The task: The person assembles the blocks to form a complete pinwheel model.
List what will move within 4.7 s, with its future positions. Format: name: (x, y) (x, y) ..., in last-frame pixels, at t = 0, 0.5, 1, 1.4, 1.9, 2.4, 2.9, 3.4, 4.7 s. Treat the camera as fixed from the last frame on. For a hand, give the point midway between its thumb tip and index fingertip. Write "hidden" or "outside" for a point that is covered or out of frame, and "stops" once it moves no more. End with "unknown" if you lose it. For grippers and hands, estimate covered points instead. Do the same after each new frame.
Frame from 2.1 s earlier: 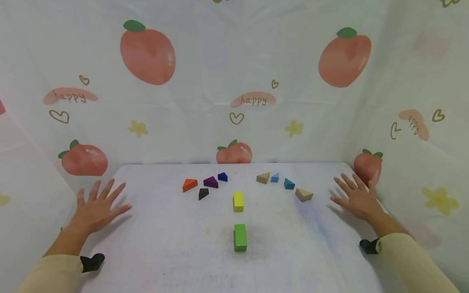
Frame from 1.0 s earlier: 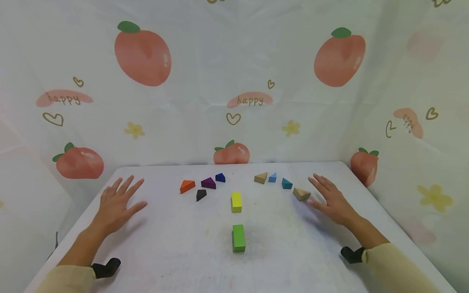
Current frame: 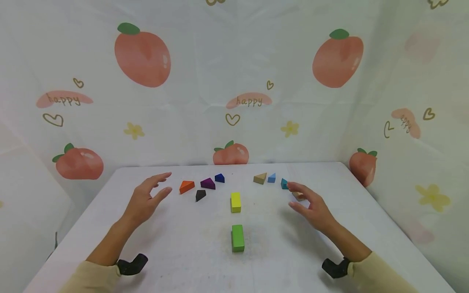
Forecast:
left hand: (167, 182) (183, 183) (201, 185) (215, 190) (224, 193) (228, 197) (229, 200) (230, 201) (233, 202)
right hand: (288, 194) (277, 198) (264, 204) (254, 211) (245, 219) (242, 228) (239, 232) (238, 234) (238, 237)

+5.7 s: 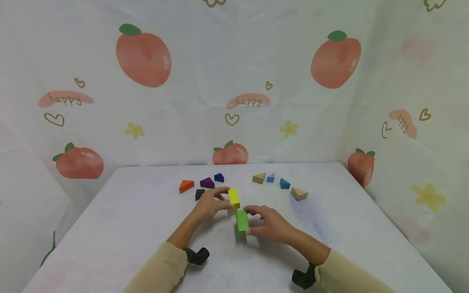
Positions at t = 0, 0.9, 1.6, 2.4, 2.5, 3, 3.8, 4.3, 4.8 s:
left hand: (230, 198) (231, 205) (230, 205) (230, 205) (230, 205) (232, 206) (237, 214) stops

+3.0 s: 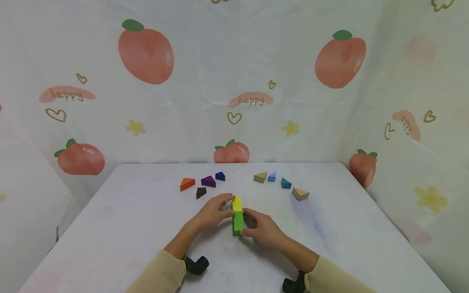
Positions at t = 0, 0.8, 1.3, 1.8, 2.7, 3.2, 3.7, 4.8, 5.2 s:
left hand: (233, 205) (238, 213) stops

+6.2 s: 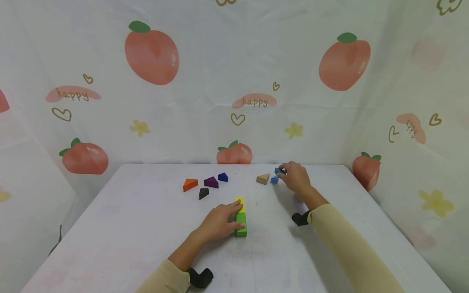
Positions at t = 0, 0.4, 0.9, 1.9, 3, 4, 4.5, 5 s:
teal triangular block: (279, 171) (270, 171) (261, 174) (248, 186) (242, 193) (240, 193) stops
right hand: (277, 173) (269, 172) (260, 175) (247, 186) (242, 190) (241, 190) (239, 194) (237, 196)

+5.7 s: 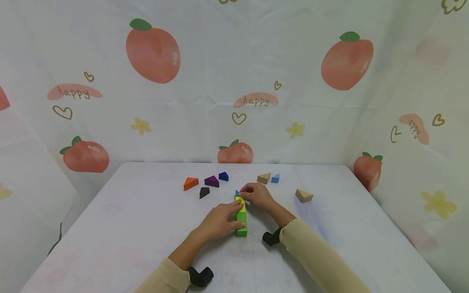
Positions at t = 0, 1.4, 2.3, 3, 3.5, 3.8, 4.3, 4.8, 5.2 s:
plain wooden triangular block: (264, 178) (264, 178) (264, 178) (263, 179) (262, 177) (260, 175) (255, 175) (250, 179) (248, 183)
right hand: (237, 196) (247, 190) (263, 178) (263, 178) (262, 176) (260, 175) (255, 174) (250, 180) (248, 184)

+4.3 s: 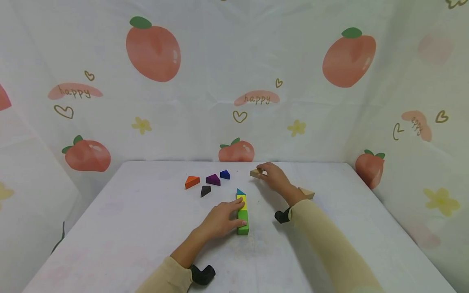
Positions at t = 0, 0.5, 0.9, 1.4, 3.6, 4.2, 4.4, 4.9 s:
plain wooden triangular block: (256, 173) (251, 178) (249, 181) (245, 187) (244, 190) stops
right hand: (256, 173) (251, 178) (249, 182) (245, 188) (243, 191) (246, 188) (251, 186) (269, 179)

